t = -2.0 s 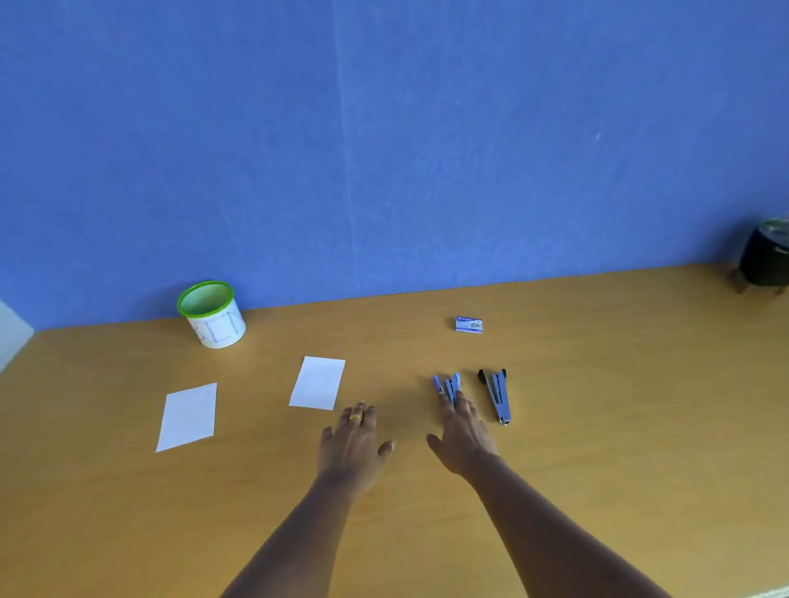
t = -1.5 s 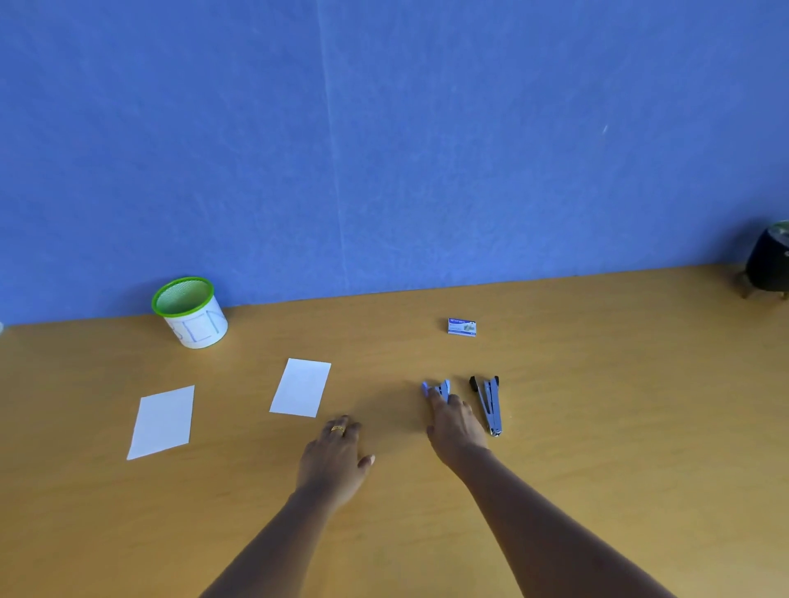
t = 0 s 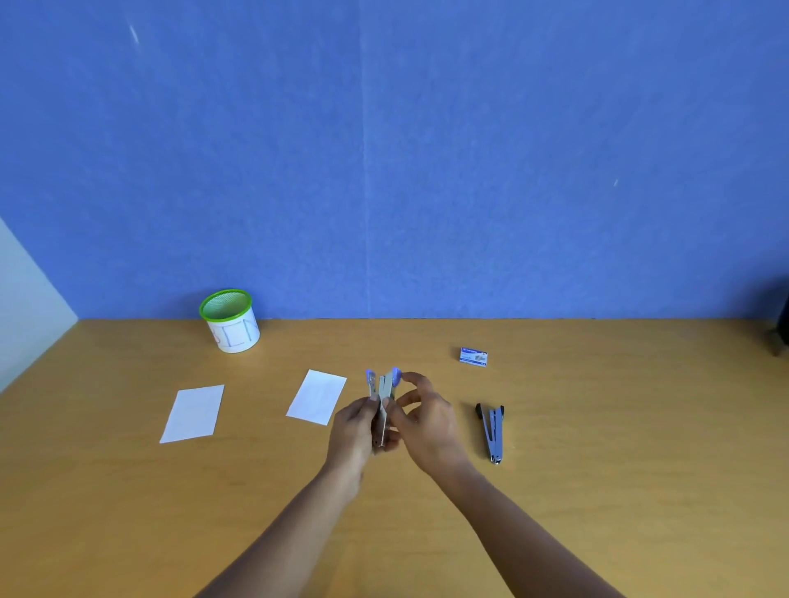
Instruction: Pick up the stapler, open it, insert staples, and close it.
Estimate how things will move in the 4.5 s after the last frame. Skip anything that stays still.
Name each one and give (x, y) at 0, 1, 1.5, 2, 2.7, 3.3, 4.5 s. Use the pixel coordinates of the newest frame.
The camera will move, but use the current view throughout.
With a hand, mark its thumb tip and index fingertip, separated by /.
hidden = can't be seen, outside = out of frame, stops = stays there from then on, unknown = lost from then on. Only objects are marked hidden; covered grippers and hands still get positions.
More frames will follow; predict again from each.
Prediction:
light blue and silver stapler: (383, 407) (376, 406) (376, 409) (375, 410) (379, 407) (379, 377) (362, 410)
left hand: (375, 397)/(396, 407) (361, 374)/(385, 405) (360, 376)/(379, 407) (361, 379)/(381, 408) (359, 368)/(388, 386) (359, 364)/(388, 372) (353, 365)/(375, 385)
right hand: (384, 395)/(396, 372) (373, 381)/(377, 368) (374, 382)/(377, 367) (374, 384)/(376, 372) (388, 379)/(392, 352) (373, 362)/(379, 349) (353, 367)/(367, 365)

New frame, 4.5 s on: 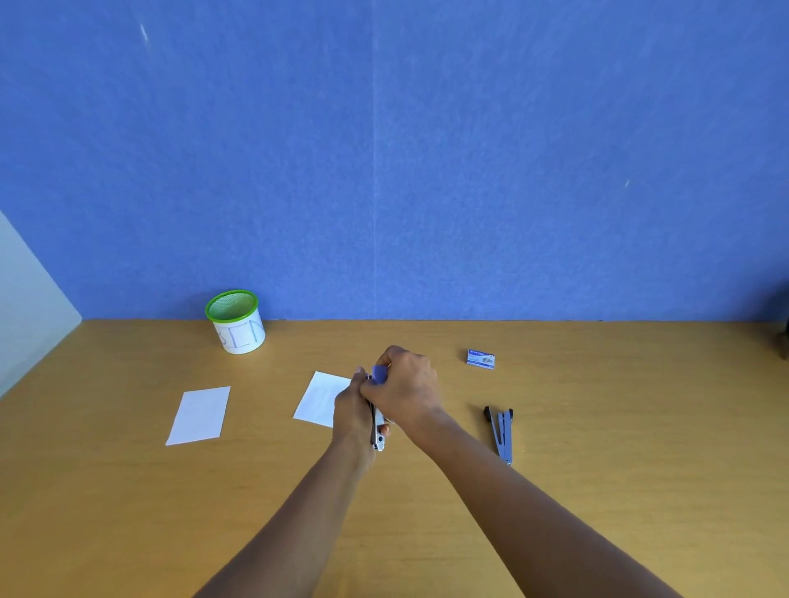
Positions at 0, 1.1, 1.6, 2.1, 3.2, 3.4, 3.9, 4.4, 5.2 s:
light blue and silver stapler: (377, 415) (353, 392) (375, 375) (397, 396) (383, 407) (381, 407) (380, 410) (379, 411) (369, 405)
left hand: (363, 368)/(386, 389) (286, 373)/(311, 369) (321, 385)/(333, 377) (373, 385)/(398, 402) (389, 379)/(412, 392) (387, 379)/(409, 390) (386, 379)/(409, 392) (384, 380)/(405, 392) (372, 376)/(384, 388)
right hand: (364, 370)/(377, 368) (394, 369)/(398, 359) (422, 367)/(422, 360) (439, 357)/(438, 352) (411, 351)/(403, 339) (406, 354)/(401, 339) (414, 357)/(401, 355) (410, 363)/(397, 365) (383, 384)/(381, 372)

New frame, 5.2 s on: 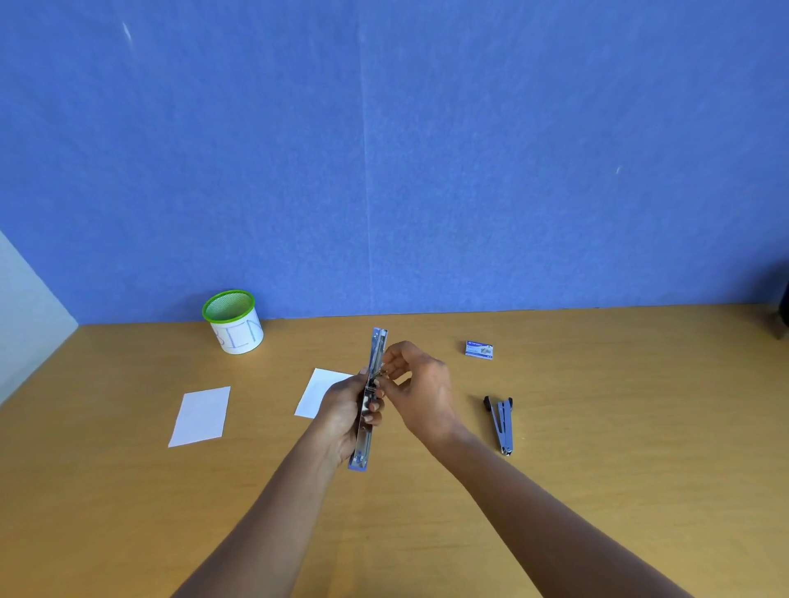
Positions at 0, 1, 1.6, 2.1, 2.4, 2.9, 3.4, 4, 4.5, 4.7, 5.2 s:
light blue and silver stapler: (369, 398) (375, 393) (377, 391) (375, 392) (378, 392) (375, 390) (375, 391) (375, 396) (410, 367) (424, 382) (405, 372)
left hand: (371, 369)/(383, 381) (377, 356)/(402, 365) (377, 355)/(402, 365) (378, 354)/(400, 364) (379, 355)/(405, 366) (376, 354)/(400, 364) (377, 354)/(402, 362) (378, 361)/(391, 378) (402, 358)/(408, 372) (412, 365)/(412, 374) (396, 359)/(398, 380)
right hand: (382, 377)/(380, 365) (397, 347)/(387, 361) (401, 356)/(398, 331) (406, 368)/(398, 347) (409, 359)/(405, 331) (406, 365)/(394, 351) (408, 366)/(394, 349) (403, 378)/(388, 363) (399, 385)/(385, 380) (398, 395)/(385, 388) (397, 386)/(373, 381)

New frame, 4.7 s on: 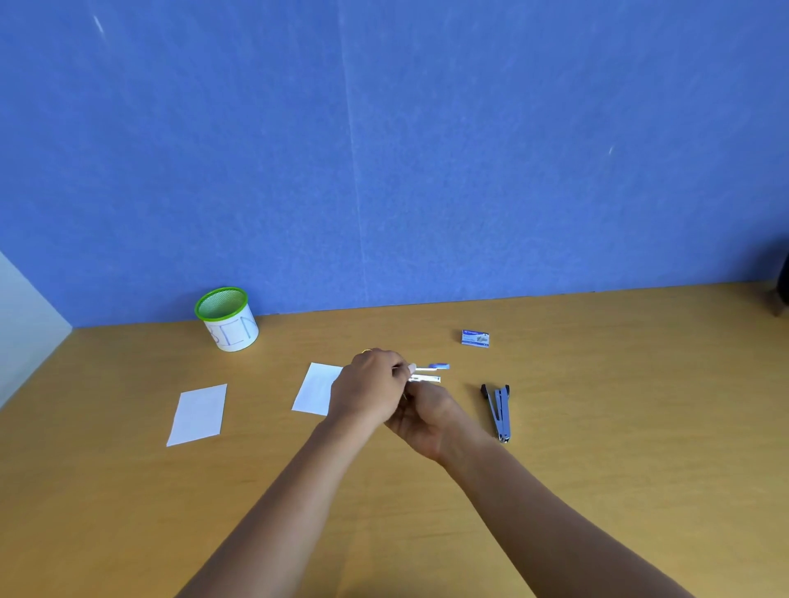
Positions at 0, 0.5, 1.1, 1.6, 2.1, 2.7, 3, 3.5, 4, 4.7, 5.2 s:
light blue and silver stapler: (418, 372) (399, 363) (416, 370) (396, 366) (363, 377) (374, 382) (375, 385) (376, 391) (375, 402) (375, 430) (387, 420)
left hand: (405, 356)/(406, 365) (389, 350)/(392, 371) (400, 352)/(393, 355) (386, 348)/(390, 372) (360, 357)/(378, 365) (376, 357)/(388, 362) (378, 359)/(395, 364) (379, 356)/(399, 366) (376, 368)/(398, 376) (377, 412)/(384, 412) (385, 400)/(398, 403)
right hand: (392, 386)/(378, 380) (391, 377)/(366, 373) (401, 384)/(390, 373) (396, 380)/(384, 371) (375, 380)/(375, 364) (384, 356)/(382, 348) (396, 352)/(401, 322) (415, 361)/(408, 351) (408, 376)/(401, 372) (408, 409)/(399, 407) (405, 373)/(396, 363)

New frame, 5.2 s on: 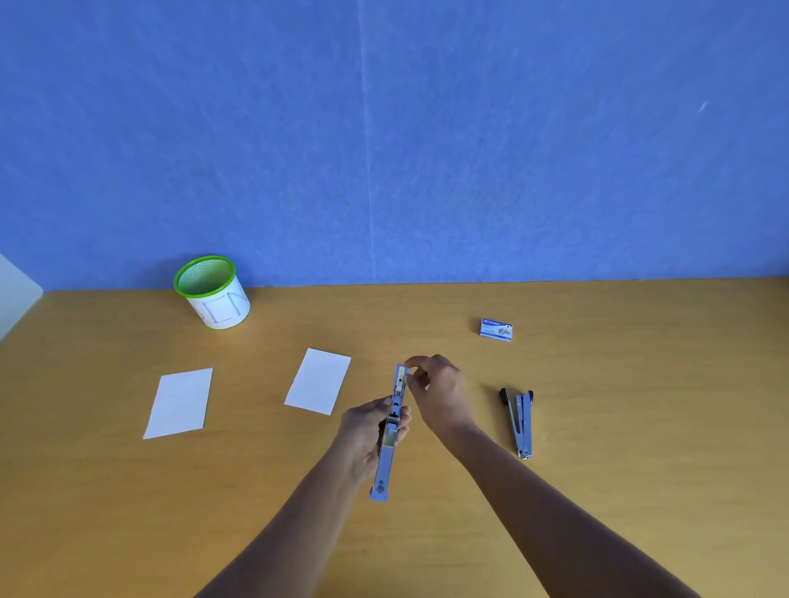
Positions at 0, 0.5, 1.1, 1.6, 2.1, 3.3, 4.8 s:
left hand: (390, 405)/(405, 408) (394, 400)/(408, 399) (392, 393)/(402, 393) (383, 404)/(393, 393) (389, 414)/(393, 400) (286, 380)/(293, 379) (267, 377)/(267, 356)
right hand: (414, 374)/(405, 360) (408, 367)/(405, 365) (399, 384)/(394, 379) (389, 407)/(395, 425) (388, 422)/(405, 433) (403, 408)/(394, 412) (222, 276)/(222, 280)

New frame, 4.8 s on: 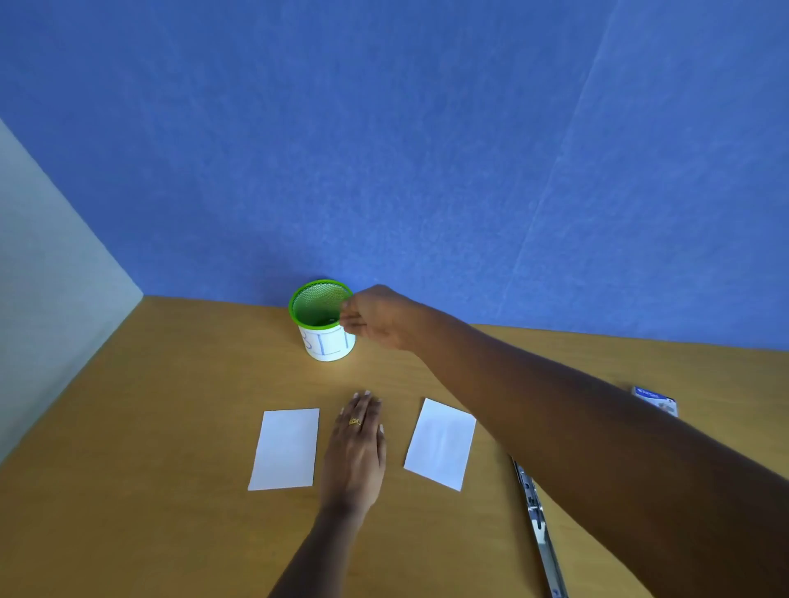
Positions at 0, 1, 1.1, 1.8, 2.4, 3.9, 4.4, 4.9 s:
small blue and white staple box: (655, 401) (655, 401) (655, 401) (623, 416) (575, 467) (555, 503) stops
left hand: (379, 428)/(377, 401) (473, 426)/(479, 404) (481, 425)/(487, 404) (490, 438)/(501, 424) (522, 461)/(522, 459) (546, 506)/(537, 485) (542, 509)/(532, 485) (543, 511)/(536, 489)
right hand: (349, 310)/(343, 311) (570, 426)/(557, 428) (596, 416)/(584, 413) (644, 426)/(626, 398) (574, 476)/(583, 440) (615, 517)/(602, 490) (596, 516)/(581, 495) (598, 516)/(582, 498)

